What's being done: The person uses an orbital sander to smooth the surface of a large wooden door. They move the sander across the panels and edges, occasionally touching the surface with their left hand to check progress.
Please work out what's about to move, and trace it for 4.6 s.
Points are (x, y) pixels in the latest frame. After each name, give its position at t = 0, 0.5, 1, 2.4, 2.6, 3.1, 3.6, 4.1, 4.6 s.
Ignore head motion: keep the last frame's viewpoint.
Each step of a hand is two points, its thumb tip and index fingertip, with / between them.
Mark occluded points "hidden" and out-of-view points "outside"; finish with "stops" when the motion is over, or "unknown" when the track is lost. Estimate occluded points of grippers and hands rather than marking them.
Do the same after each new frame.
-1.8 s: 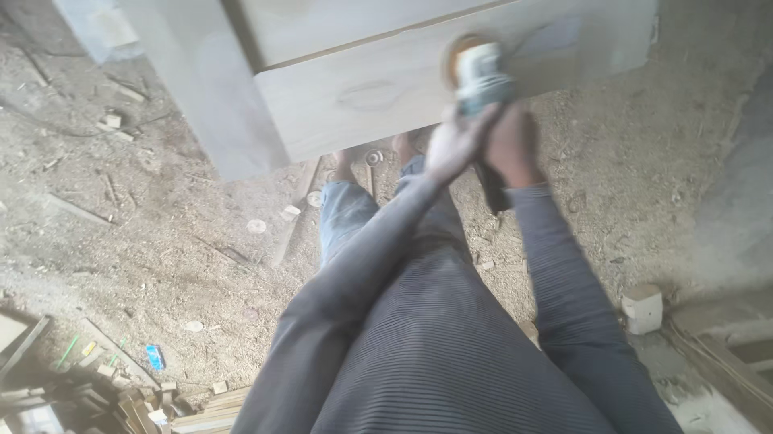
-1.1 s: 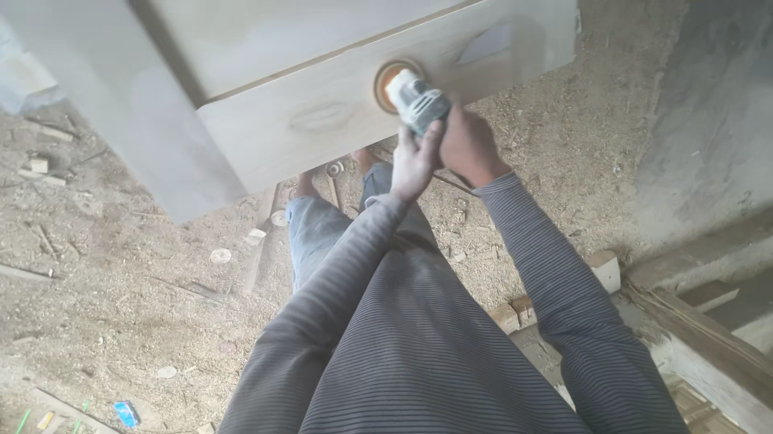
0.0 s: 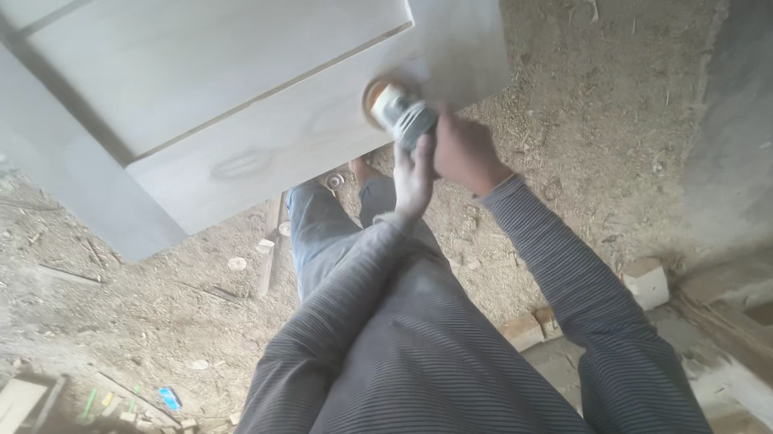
teal and white disc sander: (413, 123) (482, 63) (313, 154) (304, 135) (161, 209) (276, 135) (414, 80) (379, 88) (123, 221)
left hand: (431, 130)/(419, 112) (495, 71)/(474, 73) (325, 168)/(328, 151) (304, 154)/(313, 144) (171, 222)/(196, 211) (275, 148)/(287, 151) (421, 90)/(409, 104) (377, 108)/(369, 100) (126, 231)/(149, 207)
right hand: (429, 135)/(446, 114) (492, 86)/(513, 52) (326, 167)/(342, 148) (299, 156)/(319, 147) (174, 224)/(196, 201) (285, 148)/(300, 125) (408, 96)/(432, 73) (351, 114)/(368, 99) (151, 219)/(151, 190)

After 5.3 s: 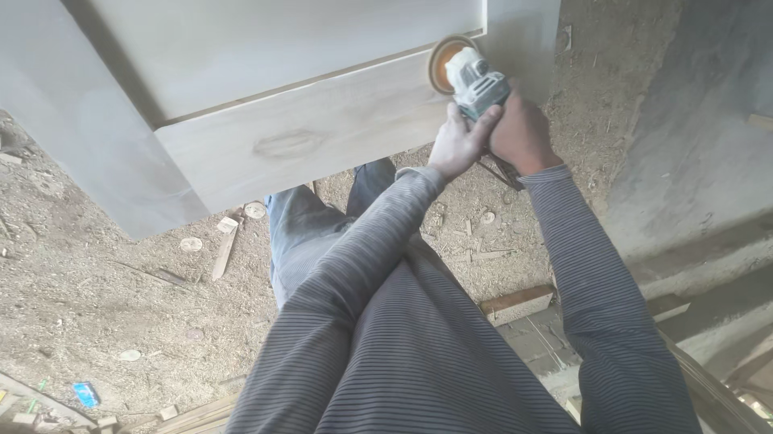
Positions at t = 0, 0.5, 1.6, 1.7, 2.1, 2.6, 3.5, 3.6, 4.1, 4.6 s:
teal and white disc sander: (483, 94) (392, 113) (442, 105) (408, 114) (190, 190) (415, 114) (298, 144) (238, 163) (348, 167) (504, 112)
left hand: (495, 110)/(468, 107) (400, 128)/(383, 120) (446, 124)/(419, 123) (407, 134)/(385, 130) (198, 204)/(215, 185) (426, 126)/(403, 131) (307, 163)/(299, 162) (245, 186)/(250, 180) (354, 186)/(343, 169) (510, 129)/(472, 127)
right hand: (475, 112)/(495, 98) (380, 130)/(393, 114) (412, 127)/(440, 108) (378, 140)/(408, 119) (206, 202)/(226, 169) (411, 128)/(422, 117) (300, 169)/(320, 165) (246, 195)/(271, 184) (348, 180)/(365, 172) (485, 129)/(494, 112)

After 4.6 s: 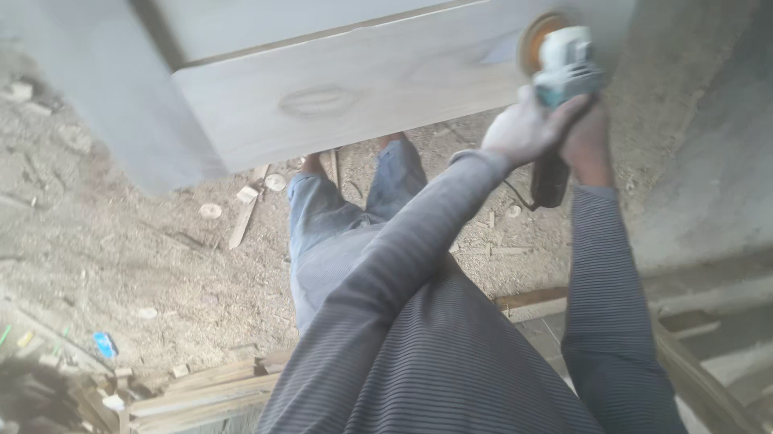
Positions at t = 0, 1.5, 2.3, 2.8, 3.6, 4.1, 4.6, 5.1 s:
teal and white disc sander: (566, 84) (285, 117) (517, 103) (488, 129) (350, 176) (557, 131) (614, 46) (307, 141)
left hand: (573, 103)/(524, 101) (293, 145)/(290, 129) (531, 121)/(497, 111) (496, 147)/(462, 132) (358, 198)/(352, 174) (566, 148)/(528, 139) (389, 132)/(392, 89) (84, 141)/(21, 124)
right hand: (541, 103)/(553, 84) (288, 149)/(310, 143) (511, 117)/(522, 102) (467, 144)/(483, 125) (355, 191)/(374, 175) (547, 141)/(557, 123) (581, 63)/(594, 32) (302, 169)/(327, 147)

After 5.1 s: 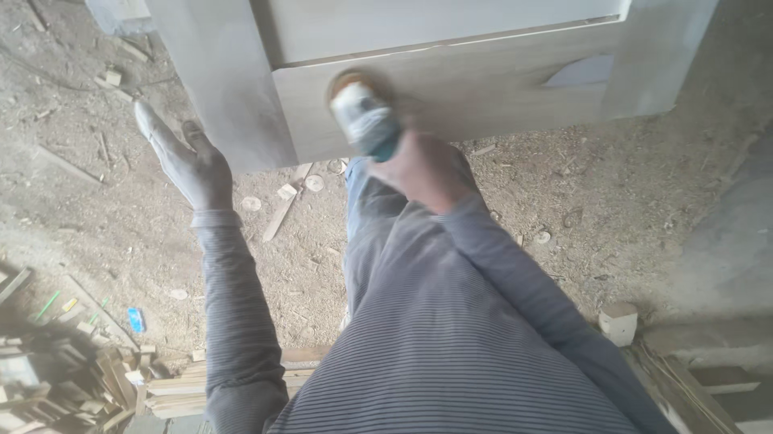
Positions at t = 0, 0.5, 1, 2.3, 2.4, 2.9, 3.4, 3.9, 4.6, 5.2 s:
teal and white disc sander: (377, 133) (576, 86) outside outside outside outside (701, 72) (692, 80) (765, 5) (703, 53)
left hand: (188, 113)/(141, 93) (431, 105)/(406, 66) (552, 47)/(510, 31) outside outside outside (739, 61)/(683, 67) (716, 67)/(668, 66) outside/(730, 10) (745, 40)/(685, 40)
right hand: (369, 157)/(393, 141) (545, 113)/(560, 101) (769, 17)/outside outside outside outside (737, 68)/(727, 42) (731, 81)/(716, 60) outside (741, 41)/(732, 10)

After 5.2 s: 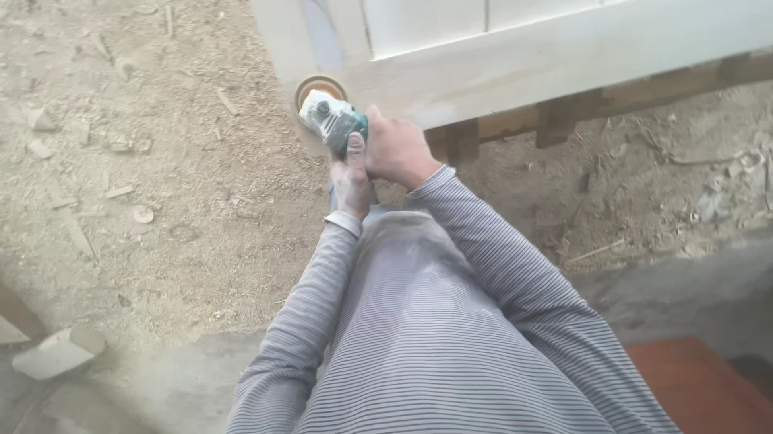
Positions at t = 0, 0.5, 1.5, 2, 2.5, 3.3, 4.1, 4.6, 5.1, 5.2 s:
teal and white disc sander: (344, 130) (532, 70) (375, 139) (531, 77) (427, 111) (619, 53) (644, 70) (665, 54) (716, 61) (697, 50)
left hand: (359, 142)/(351, 128) (554, 79)/(513, 77) (395, 144)/(389, 137) (553, 83)/(511, 79) (445, 125)/(439, 114) (645, 57)/(591, 55) (462, 108)/(467, 74) (469, 84)/(460, 42) (520, 71)/(532, 37) (434, 90)/(438, 55)
right hand: (358, 145)/(376, 129) (536, 92)/(552, 79) (392, 154)/(407, 137) (533, 95)/(550, 85) (438, 122)/(453, 115) (620, 73)/(637, 62) (624, 72)/(629, 62) (637, 63)/(643, 56) (702, 45)/(703, 35) (678, 50)/(687, 32)

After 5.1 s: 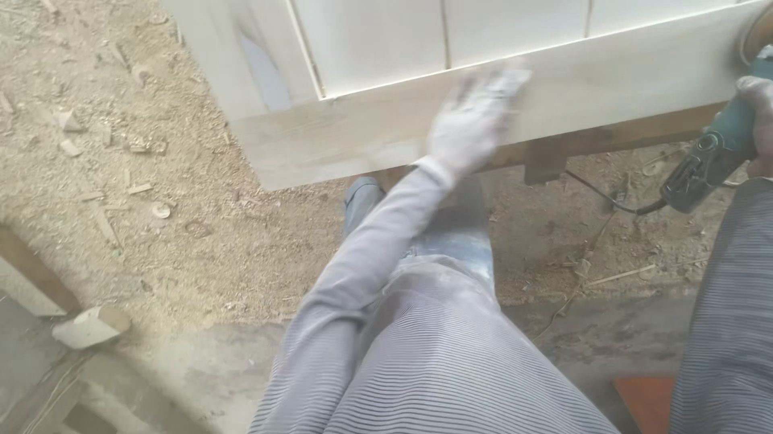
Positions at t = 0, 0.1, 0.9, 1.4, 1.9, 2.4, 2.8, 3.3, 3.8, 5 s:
teal and white disc sander: (746, 108) (719, 98) (505, 128) outside (631, 107) (341, 195) (485, 168) (400, 176) (358, 201) (509, 160)
left hand: (496, 113)/(511, 75) (398, 128)/(401, 93) (376, 147)/(355, 109) (568, 107)/(582, 62) (378, 105)/(376, 94) (307, 225)/(309, 218) (491, 188)/(476, 177) (401, 189)/(393, 180) (365, 213)/(358, 195) (512, 169)/(483, 158)
right hand: (730, 89)/(735, 75) (694, 96)/(710, 74) (488, 165)/(515, 139) (733, 93)/(754, 80) (593, 123)/(617, 102) (344, 227)/(371, 195) (490, 185)/(507, 185) (398, 199)/(420, 164) (354, 219)/(377, 204) (493, 176)/(521, 155)

